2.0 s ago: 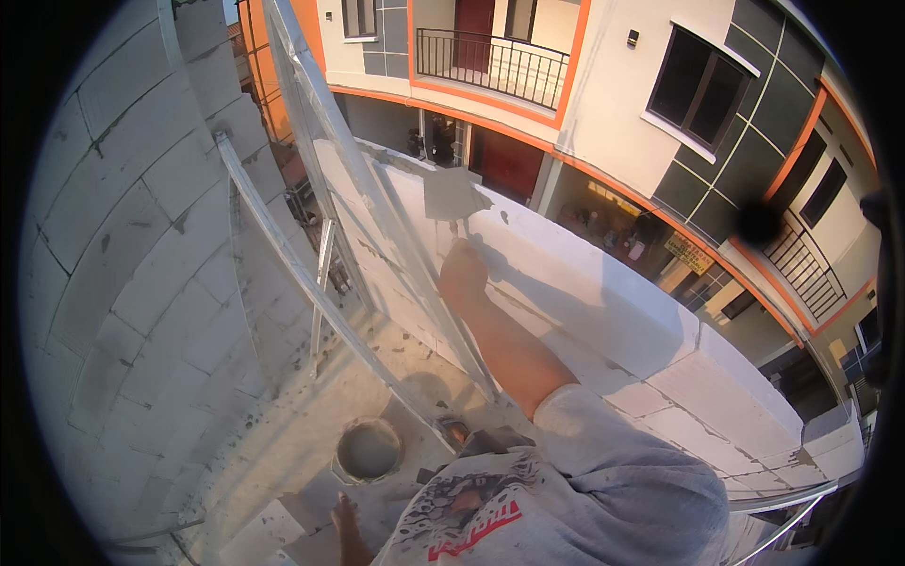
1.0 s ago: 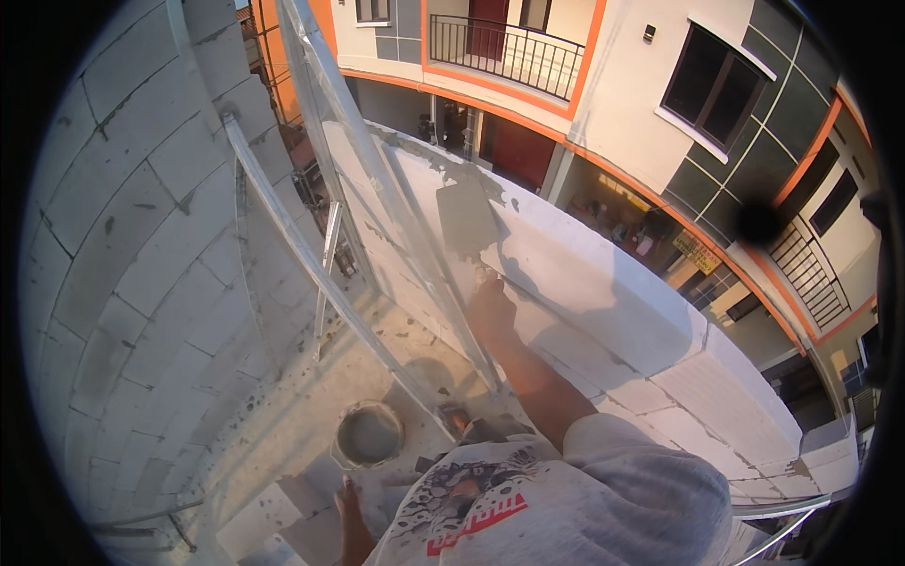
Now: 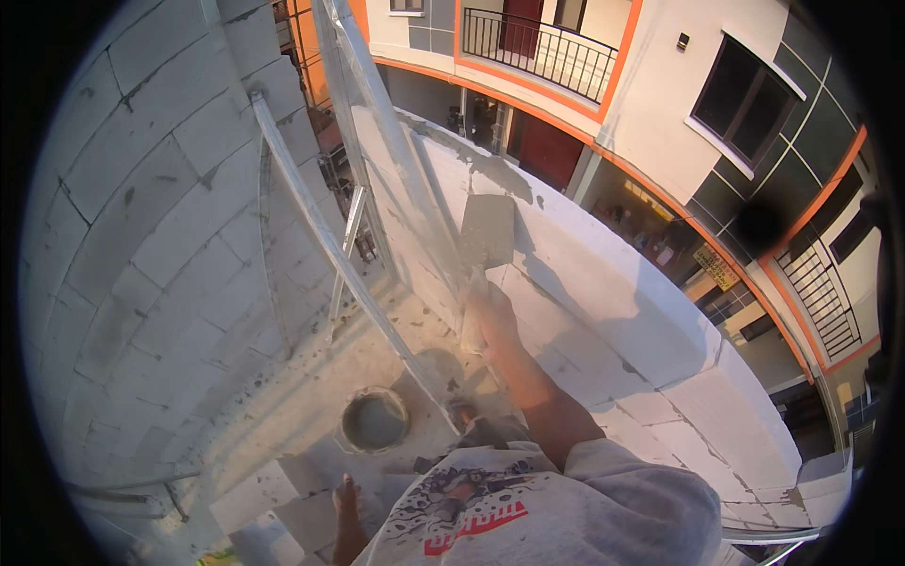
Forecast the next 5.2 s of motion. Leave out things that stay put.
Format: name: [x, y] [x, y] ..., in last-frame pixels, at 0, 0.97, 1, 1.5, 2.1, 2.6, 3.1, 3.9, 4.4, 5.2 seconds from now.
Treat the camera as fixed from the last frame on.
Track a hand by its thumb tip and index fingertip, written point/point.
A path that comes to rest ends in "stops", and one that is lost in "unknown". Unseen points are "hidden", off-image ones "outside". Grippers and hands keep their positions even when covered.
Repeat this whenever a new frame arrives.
mortar trowel: [486, 233] [416, 96] [414, 94] [409, 98] [539, 174] [575, 198] [579, 218] [456, 216] [501, 214] [471, 117]
left hand: [345, 474]/[355, 485] [372, 455]/[381, 460] [374, 455]/[384, 461] [385, 477]/[398, 482] [357, 469]/[365, 475] [355, 462]/[362, 467] [362, 456]/[367, 461] [350, 472]/[357, 478] [356, 465]/[362, 471] [361, 454]/[368, 461]
right hand: [466, 286]/[464, 287] [431, 93]/[445, 90] [426, 91]/[439, 87] [416, 98]/[431, 91] [557, 185]/[574, 178] [601, 221]/[617, 214] [612, 248]/[628, 238] [502, 266]/[515, 256] [544, 272]/[555, 259] [526, 170]/[531, 148]

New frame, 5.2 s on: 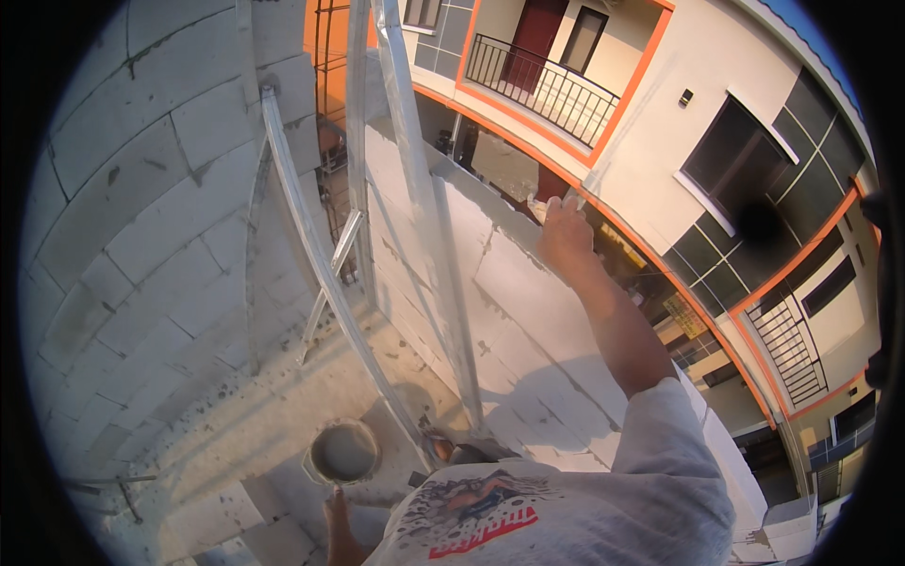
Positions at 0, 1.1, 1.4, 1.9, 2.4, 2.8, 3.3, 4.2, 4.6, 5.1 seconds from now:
mortar trowel: [506, 170] [524, 214] [555, 206] [500, 216] [473, 276] [442, 449] [360, 456] [360, 456] [360, 456] hidden
left hand: [333, 486]/[338, 493] [346, 476]/[350, 480] [335, 468]/[341, 472] [334, 498]/[338, 502] [332, 522]/[340, 529] [350, 555]/[358, 556] outside outside outside outside
right hand: [550, 233]/[558, 211] [556, 240]/[552, 235] [592, 257]/[593, 250] [498, 296]/[523, 274] [482, 357]/[499, 339] [449, 462]/[452, 460] [399, 471]/[404, 470] [428, 521]/[427, 519] outside outside

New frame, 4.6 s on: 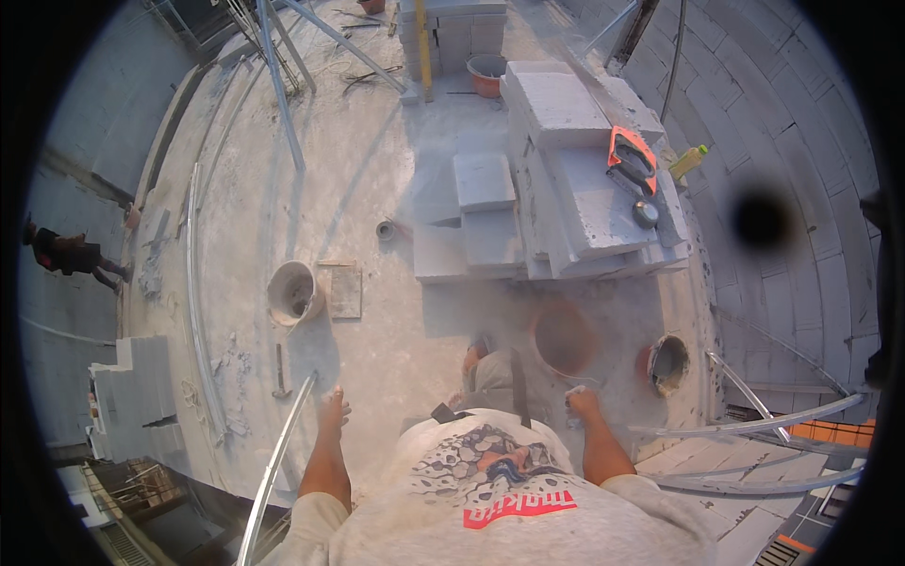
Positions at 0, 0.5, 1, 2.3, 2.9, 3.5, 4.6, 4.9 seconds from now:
small cut white concrete block: [484, 181] [484, 181] [474, 185] hidden [357, 211] [357, 211] hidden hidden
long white concrete block: [491, 231] [491, 231] [491, 231] [481, 189] [490, 177] [485, 178] [538, 533] outside
left hand: [343, 386]/[342, 393] [447, 215]/[429, 228] [461, 188]/[452, 197] [463, 127]/[456, 133] [459, 152]/[452, 149] [357, 216]/[353, 227] [486, 483]/[471, 471] outside/[583, 561]
right hand: [567, 396]/[568, 398] [509, 310]/[509, 312] [487, 416]/[483, 422] [505, 289]/[499, 284] [481, 214]/[514, 200] [479, 214]/[508, 193] [462, 536]/outside outside

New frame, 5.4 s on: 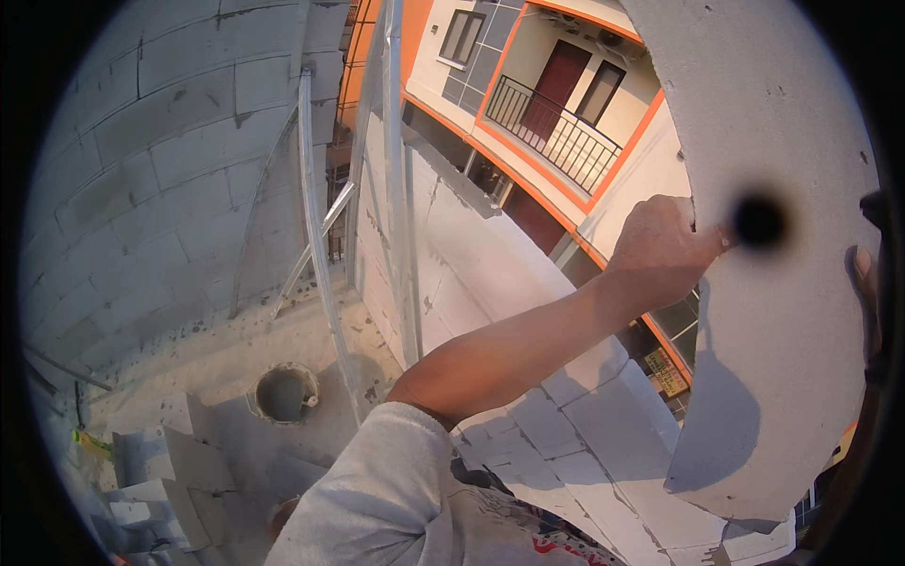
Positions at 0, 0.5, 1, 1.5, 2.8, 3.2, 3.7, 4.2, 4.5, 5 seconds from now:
long white concrete block: [771, 269] [637, 81] [504, 106] [444, 111] [450, 139] [454, 140] [446, 139] [430, 121] stops
left hand: [744, 229]/[687, 263] [632, 90]/[601, 121] [365, 142]/[370, 148] [387, 138]/[390, 134] [394, 152]/[397, 149] [391, 158]/[395, 159] [394, 161]/[396, 155] [397, 149]/[399, 150] [404, 162]/[401, 152] [401, 158]/[394, 146]
right hand: [821, 285]/[855, 246] [695, 71]/[721, 48] [508, 77]/[530, 61] [445, 89]/[462, 74] [427, 101]/[433, 92] [421, 99]/[432, 95] [420, 92]/[439, 96] [434, 78]/[449, 95] stops

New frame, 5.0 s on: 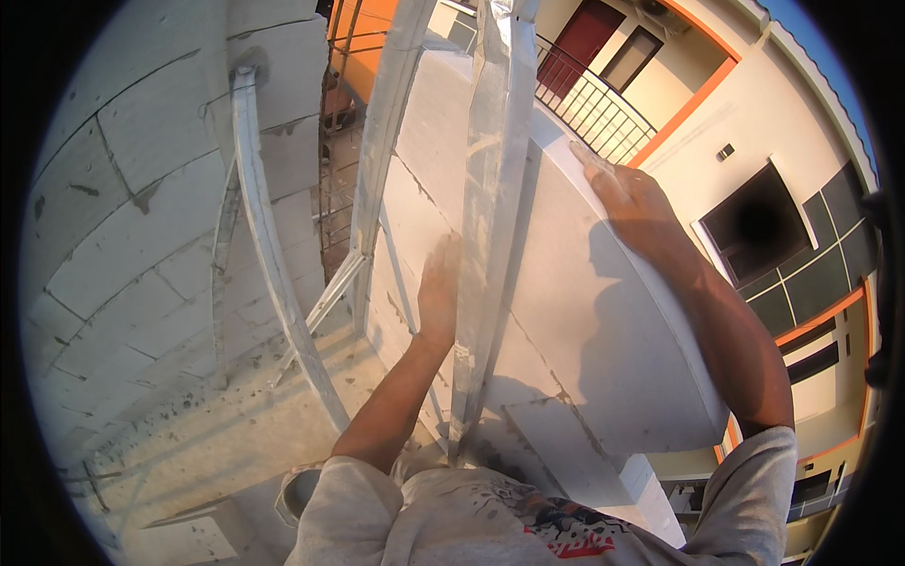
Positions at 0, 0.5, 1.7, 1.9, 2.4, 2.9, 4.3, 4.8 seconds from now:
long white concrete block: [566, 269] [560, 268] [533, 294] [529, 300] [508, 291] [510, 285] [534, 290] [552, 301]
left hand: [465, 274]/[447, 239] [461, 273]/[453, 248] [466, 263]/[444, 227] [466, 264]/[442, 227] [472, 270]/[438, 228] [469, 268]/[440, 229] [429, 68]/[426, 61] [477, 64]/[470, 75]
right hand: [590, 166]/[592, 182] [586, 163]/[590, 178] [584, 459]/[639, 406] [580, 457]/[619, 408] [574, 454]/[611, 412] [580, 453]/[616, 410] [750, 565]/[745, 540] [792, 255]/[744, 289]

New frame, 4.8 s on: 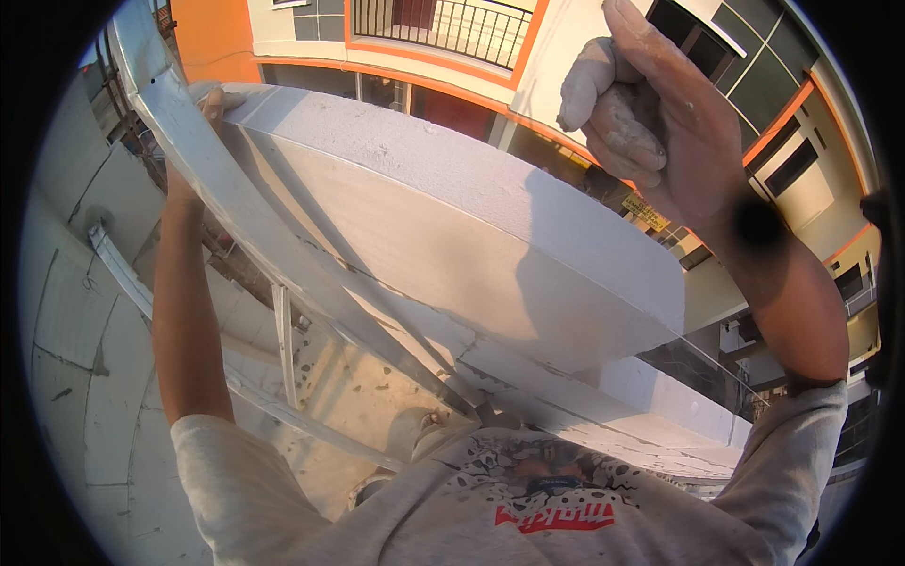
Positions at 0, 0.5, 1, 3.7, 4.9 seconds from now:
long white concrete block: [452, 233] [441, 229] [447, 223] [365, 208] hidden
left hand: [219, 94]/[230, 101] [236, 90]/[233, 100] [230, 86]/[238, 93] [226, 212]/[206, 211] outside
right hand: [640, 26]/[587, 119] [471, 3]/[447, 83] outside/[407, 52] [740, 404]/[761, 398] [625, 470]/[619, 458]

